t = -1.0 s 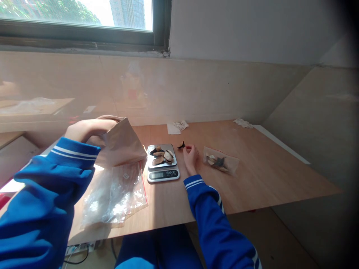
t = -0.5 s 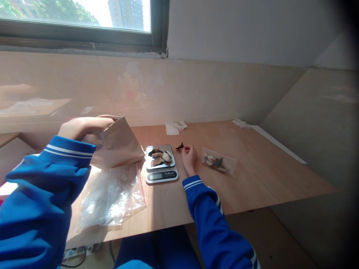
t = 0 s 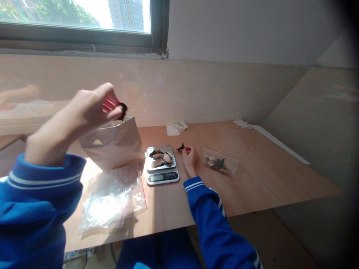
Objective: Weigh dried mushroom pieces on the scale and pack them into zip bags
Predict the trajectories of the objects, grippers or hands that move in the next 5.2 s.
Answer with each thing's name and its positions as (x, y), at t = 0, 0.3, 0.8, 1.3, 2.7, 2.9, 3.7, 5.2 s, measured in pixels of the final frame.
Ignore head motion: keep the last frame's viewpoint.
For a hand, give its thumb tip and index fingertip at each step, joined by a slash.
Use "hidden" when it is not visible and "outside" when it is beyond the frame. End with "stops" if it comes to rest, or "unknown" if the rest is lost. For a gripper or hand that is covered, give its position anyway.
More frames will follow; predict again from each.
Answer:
dark forked mushroom piece: (182, 147) (181, 148) (181, 147) (182, 147) (183, 148) (183, 148) (175, 142) (170, 150)
dark-edged curled mushroom piece: (122, 111) (165, 145) (168, 147) stops
flat tan mushroom slice: (156, 154) (156, 154) (156, 154) (156, 154) (156, 154) (156, 154) (154, 164) (164, 192)
left hand: (133, 117)/(126, 114) (166, 145)/(165, 143) (168, 145)/(166, 147) (162, 144)/(164, 144) unknown
right hand: (186, 149)/(186, 150) (186, 149)/(186, 150) (185, 149)/(185, 149) (186, 149)/(186, 150) (187, 150)/(187, 150) (187, 150)/(187, 149) (179, 148)/(178, 148) (181, 149)/(175, 148)

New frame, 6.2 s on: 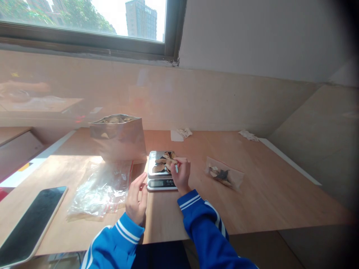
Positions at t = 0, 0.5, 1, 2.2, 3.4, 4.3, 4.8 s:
flat tan mushroom slice: (172, 162) (186, 156) (185, 156) (184, 156) (167, 155) (159, 160) (159, 160)
curved dark and tan mushroom strip: (160, 161) (160, 161) (160, 161) (160, 166) (176, 196) (166, 190) (174, 178)
left hand: (145, 187)/(146, 174) (145, 183)/(146, 171) (163, 164)/(161, 156) (159, 178)/(160, 171) (174, 207)/(180, 205) (163, 204)/(169, 202) (162, 204)/(168, 200)
right hand: (173, 164)/(174, 161) (191, 157)/(189, 154) (189, 159)/(187, 155) (189, 159)/(187, 155) (167, 157)/(166, 156) (177, 171)/(169, 178) (185, 170)/(177, 174)

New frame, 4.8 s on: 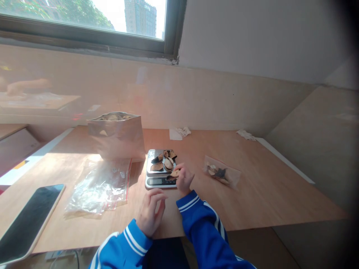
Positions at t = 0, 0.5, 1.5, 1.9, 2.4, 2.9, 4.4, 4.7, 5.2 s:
clear zip bag with red seal: (102, 185) (102, 185) (121, 179) (140, 173) (142, 171) (138, 176) (139, 180) (137, 181) (137, 183)
curved dark and tan mushroom strip: (173, 176) (192, 157) stops
pale oval mushroom slice: (168, 163) (168, 163) (168, 163) (168, 163) (168, 163) (169, 161) (143, 184) stops
left hand: (160, 201)/(166, 197) (134, 184)/(137, 178) (128, 181)/(131, 177) (132, 177)/(131, 170) (138, 174)/(132, 172) (130, 173)/(127, 169) (131, 170)/(130, 167) (130, 169)/(130, 167) (127, 168)/(128, 166)
right hand: (183, 168)/(175, 173) (193, 155)/(193, 155) (174, 171)/(171, 169) (153, 177)/(155, 180) (171, 171)/(172, 163) (168, 167)/(174, 161) (158, 160)/(152, 158) (158, 163)/(151, 157) (161, 158)/(158, 154)

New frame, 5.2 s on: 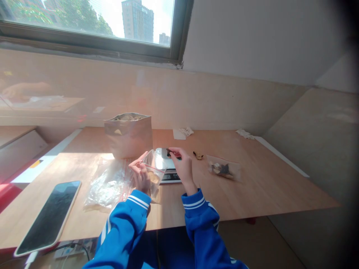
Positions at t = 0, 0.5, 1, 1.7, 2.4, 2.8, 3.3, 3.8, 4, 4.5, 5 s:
clear zip bag with red seal: (153, 176) (151, 174) (151, 173) (150, 174) (158, 167) (168, 174) (168, 180) (172, 178) stops
pale oval mushroom slice: (154, 178) hidden hidden hidden (161, 177) (174, 181) (176, 186) (180, 182) (179, 182) stops
left hand: (141, 163)/(141, 162) (141, 163)/(141, 163) (139, 163)/(139, 163) (135, 165)/(136, 165) (139, 163)/(141, 158) (154, 167)/(155, 167) (155, 171)/(156, 173) (157, 170)/(157, 168) stops
right hand: (172, 154)/(168, 151) (172, 154)/(172, 146) (173, 152)/(170, 148) (164, 159)/(162, 154) (173, 162)/(170, 163) (186, 164)/(181, 164) (185, 171)/(181, 170) (193, 167)/(189, 167) stops

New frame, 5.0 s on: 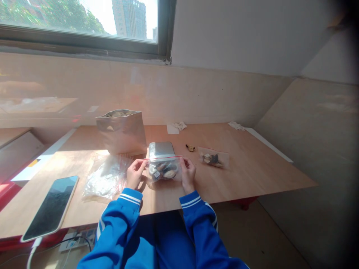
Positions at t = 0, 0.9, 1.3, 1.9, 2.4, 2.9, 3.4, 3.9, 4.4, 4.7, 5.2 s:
left hand: (147, 162)/(148, 162) (150, 164)/(150, 163) (150, 164)/(147, 165) (153, 165)/(153, 166) (154, 165)/(153, 167) (154, 166)/(154, 165) (157, 166)/(154, 168) (155, 167)/(154, 169) (157, 169)/(157, 167) (158, 168)/(155, 169) (159, 171)/(158, 168)
right hand: (182, 158)/(179, 159) (174, 162)/(173, 163) (176, 162)/(174, 163) (174, 163)/(174, 161) (173, 164)/(172, 164) (173, 164)/(172, 165) (170, 166)/(168, 166) (170, 167)/(168, 166) (169, 167)/(168, 168) (168, 167)/(168, 169) (168, 169)/(165, 168)

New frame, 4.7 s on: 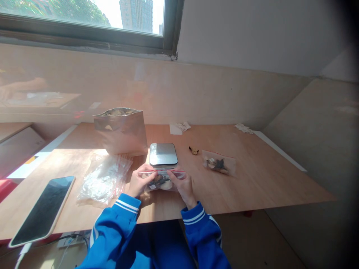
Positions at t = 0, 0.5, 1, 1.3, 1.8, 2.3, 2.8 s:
right hand: (169, 172)/(169, 174) (169, 175)/(165, 173) (165, 176)/(165, 177) (165, 177)/(165, 178) (164, 177)/(162, 176) (163, 176)/(164, 178) (169, 173)/(170, 176)

